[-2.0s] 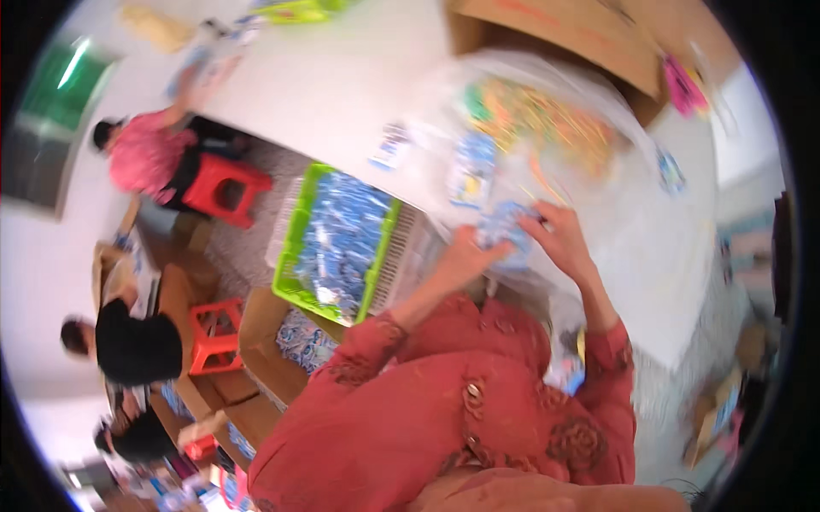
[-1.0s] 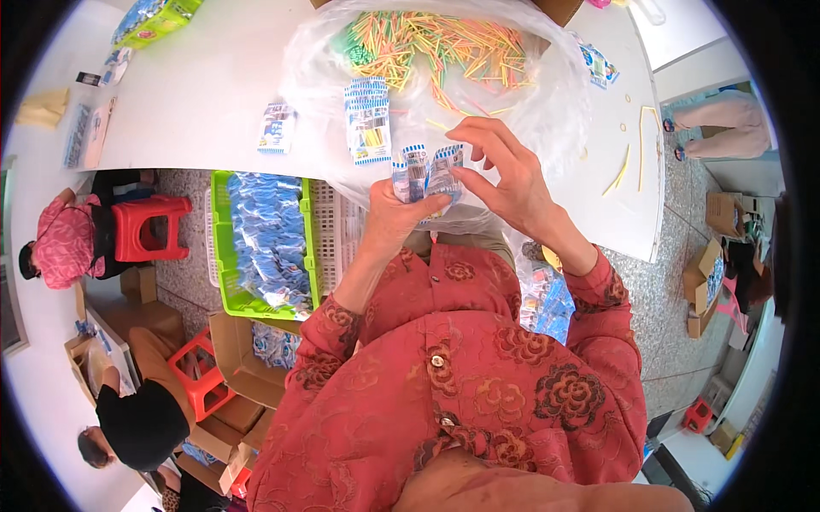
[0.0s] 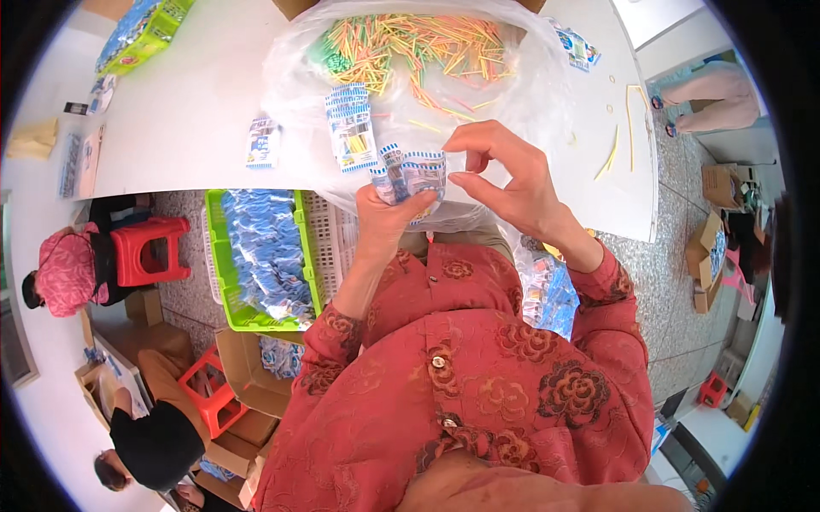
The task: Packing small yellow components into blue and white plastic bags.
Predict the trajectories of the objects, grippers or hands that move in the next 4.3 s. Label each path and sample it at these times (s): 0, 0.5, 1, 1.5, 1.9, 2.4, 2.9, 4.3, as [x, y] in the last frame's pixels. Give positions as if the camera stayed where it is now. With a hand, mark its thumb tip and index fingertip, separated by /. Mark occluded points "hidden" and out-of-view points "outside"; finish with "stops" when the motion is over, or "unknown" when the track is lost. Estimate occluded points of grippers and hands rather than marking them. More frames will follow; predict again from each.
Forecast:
blue and white plastic bag: [427, 177] [426, 180] [447, 177] [446, 179] [448, 183] [382, 160] [382, 156] [390, 167]
blue and white plastic bag: [389, 175] [402, 178] [418, 176] [418, 172] [426, 176] [354, 164] [355, 161] [360, 175]
left hand: [431, 192]/[424, 176] [431, 193]/[426, 185] [445, 195]/[442, 182] [445, 194]/[441, 181] [442, 196]/[438, 185] [386, 175]/[380, 162] [383, 173]/[378, 158] [395, 183]/[388, 167]
right hand: [461, 175]/[454, 150] [460, 195]/[455, 186] [472, 180]/[475, 174] [470, 182]/[470, 173] [453, 185]/[453, 176] [401, 40]/[385, 32] [388, 36]/[359, 33] [442, 51]/[452, 52]

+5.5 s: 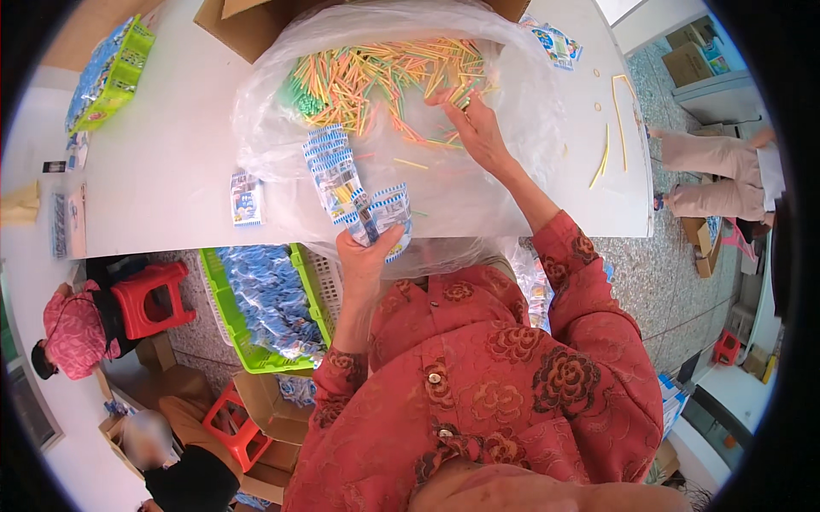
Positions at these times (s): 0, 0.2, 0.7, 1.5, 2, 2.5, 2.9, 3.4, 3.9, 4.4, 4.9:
blue and white plastic bag: [391, 214] [396, 215] [396, 216] [400, 211] [411, 213] [439, 216] [435, 222] [439, 220] [439, 218] [432, 223] [427, 215]
blue and white plastic bag: [363, 221] [366, 223] [368, 223] [369, 214] [379, 214] [402, 216] [400, 215] [407, 217] [405, 219] [397, 216] [377, 218]
bunch of thin colored sticks: [457, 102] [450, 118] [453, 116] [460, 118] [463, 116] [462, 194] [450, 203] [443, 204] [447, 187] [439, 205] [432, 220]
left hand: [397, 228]/[390, 210] [401, 230]/[393, 210] [402, 231]/[393, 210] [405, 224]/[397, 206] [416, 227]/[407, 207] [431, 230]/[425, 212] [436, 233]/[428, 214] [439, 233]/[432, 216] [437, 234]/[433, 217] [433, 226]/[425, 206] [418, 224]/[410, 203]
right hand: [445, 108]/[437, 102] [439, 123]/[435, 121] [435, 122]/[432, 110] [440, 115]/[435, 107] [441, 99]/[436, 98] [471, 103]/[436, 118] [465, 150]/[426, 169] [425, 158]/[397, 174] [447, 119]/[408, 132] [412, 189]/[384, 177] [442, 202]/[439, 195]

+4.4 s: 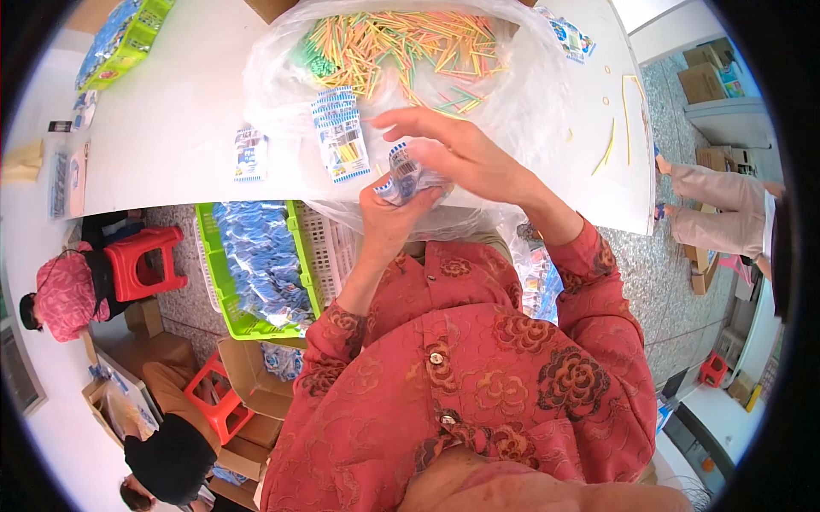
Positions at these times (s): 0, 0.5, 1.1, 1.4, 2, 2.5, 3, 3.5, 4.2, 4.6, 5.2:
blue and white plastic bag: [433, 183] [429, 175] [396, 179] [349, 153] stops
blue and white plastic bag: [398, 174] [379, 174] [346, 200] [305, 220] [378, 188] [398, 179] [383, 178] [386, 173] [393, 176] [404, 194] [418, 205]
bunch of thin colored sticks: [441, 165] [434, 182] [394, 194] [350, 161] [354, 156] [354, 156] hidden hidden hidden hidden hidden
left hand: [434, 187]/[428, 166] [419, 184]/[413, 163] [371, 202]/[361, 188] [323, 212]/[316, 206] [397, 194]/[394, 179] [408, 198]/[405, 182] [371, 170]/[375, 157] [383, 174]/[383, 164] [388, 180]/[387, 170] [412, 198]/[397, 206] [416, 212]/[408, 211]
right hand: [417, 138]/[389, 129] [445, 162]/[442, 156] [396, 180]/[392, 169] [350, 149]/[348, 132] [388, 180]/[384, 169] [426, 176]/[423, 158] [435, 163]/[426, 151] [411, 192]/[410, 195] [421, 200]/[419, 194] [438, 183]/[428, 153] [443, 211]/[434, 204]

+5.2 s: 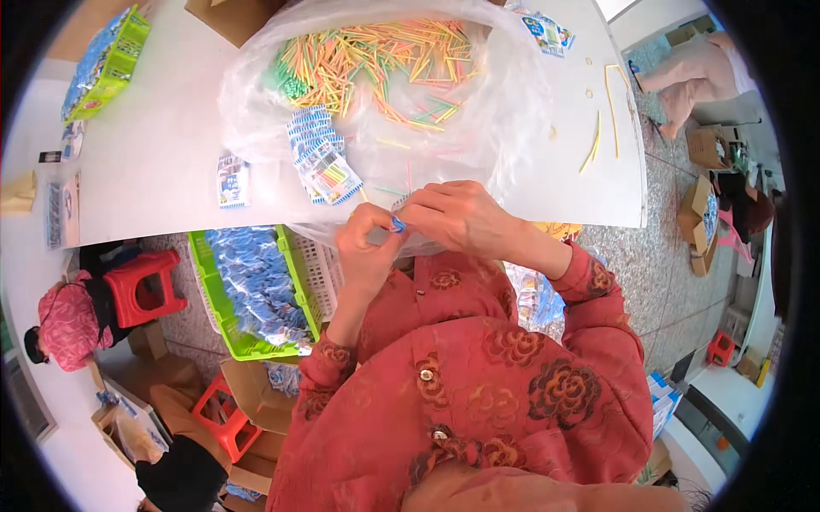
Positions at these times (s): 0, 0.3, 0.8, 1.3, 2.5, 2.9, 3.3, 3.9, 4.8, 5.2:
blue and white plastic bag: [398, 223] [390, 212] [372, 199] [354, 198] [360, 202] [368, 202] [386, 182] [404, 180] [407, 166] [410, 132]
bunch of thin colored sticks: hidden hidden hidden hidden [442, 71] [430, 110] [453, 96] [443, 131] [434, 135] [412, 121]
left hand: [399, 229]/[389, 229] [395, 219]/[386, 210] [381, 209]/[375, 191] [363, 207]/[358, 193] [369, 211]/[363, 195] [378, 208]/[371, 192] [389, 193]/[379, 194] [398, 191]/[391, 186] [406, 181]/[401, 176] [408, 151]/[403, 146]
right hand: [424, 227]/[413, 221] [413, 218]/[403, 212] [421, 88]/[419, 84] [417, 42]/[410, 32] [427, 83]/[434, 87] [427, 116]/[433, 114] [431, 115]/[428, 116] [424, 155]/[423, 153] [424, 157]/[422, 149] [424, 102]/[419, 102]

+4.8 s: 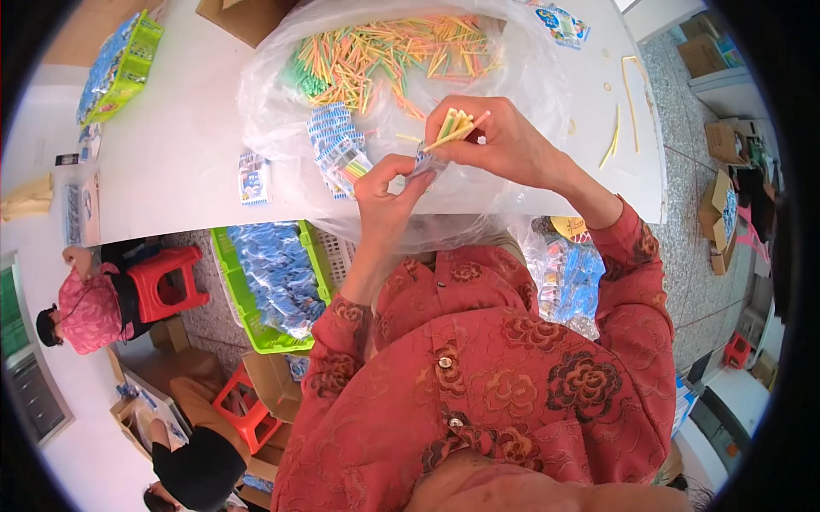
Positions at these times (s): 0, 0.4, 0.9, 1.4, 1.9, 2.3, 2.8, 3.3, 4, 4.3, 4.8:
blue and white plastic bag: [427, 161] [429, 127] [418, 122] [410, 142] [373, 189] [358, 161] [358, 164] [359, 164] hidden hidden hidden
stack of filled blue and white bags: [334, 140] [334, 140] [334, 140] [334, 140] [334, 140] [334, 140] [339, 141] [333, 143] [343, 180] [345, 184] [347, 185]
bunch of thin colored sticks: [452, 131] [431, 117] [429, 131] [417, 153] [374, 199] [359, 173] [358, 173] [358, 175] hidden hidden hidden
left hand: [427, 176]/[421, 171] [428, 146]/[423, 142] [419, 135]/[417, 123] [390, 151]/[394, 159] [350, 207]/[348, 198] [322, 156]/[305, 145] [317, 117]/[313, 124] [302, 114]/[320, 121] [371, 206]/[329, 156] [369, 201]/[330, 160] [368, 195]/[336, 162]
right hand: [443, 153]/[441, 145] [442, 98]/[437, 97] [447, 94]/[422, 69] [434, 137]/[429, 126] [384, 193]/[377, 183] [369, 165]/[364, 149] [367, 166]/[371, 152] [365, 168]/[371, 156] [376, 193]/[370, 157] [373, 193]/[353, 144] [384, 184]/[355, 150]

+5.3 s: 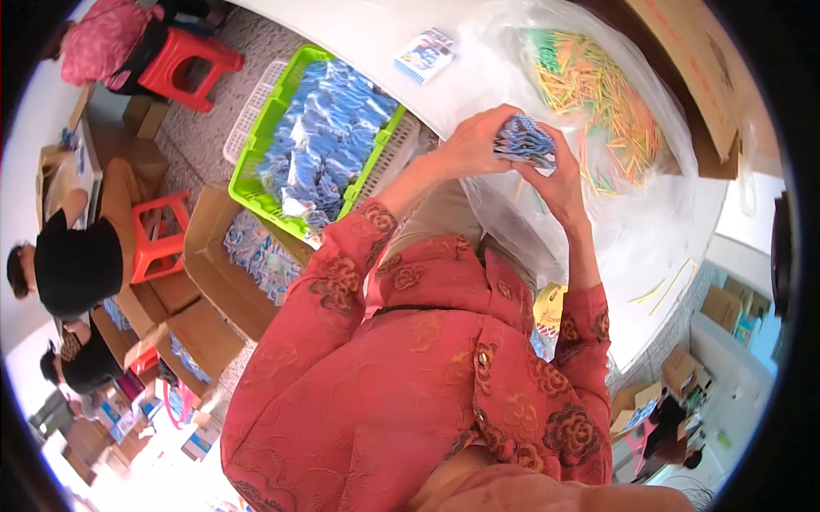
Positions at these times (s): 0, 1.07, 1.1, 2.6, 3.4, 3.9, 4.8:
stack of filled blue and white bags: [524, 143] [519, 143] [518, 139] [293, 167] [311, 147] hidden hidden
left hand: [511, 164]/[517, 121] [514, 159]/[512, 125] [511, 157]/[507, 122] [300, 158]/[296, 140] [317, 126]/[302, 121] [352, 130]/[327, 118] [448, 166]/[443, 139]
right hand: [517, 165]/[530, 129] [512, 163]/[522, 124] [511, 161]/[522, 120] [487, 153]/[476, 133] [491, 148]/[482, 127] [493, 141]/[483, 119] [523, 136]/[522, 112]

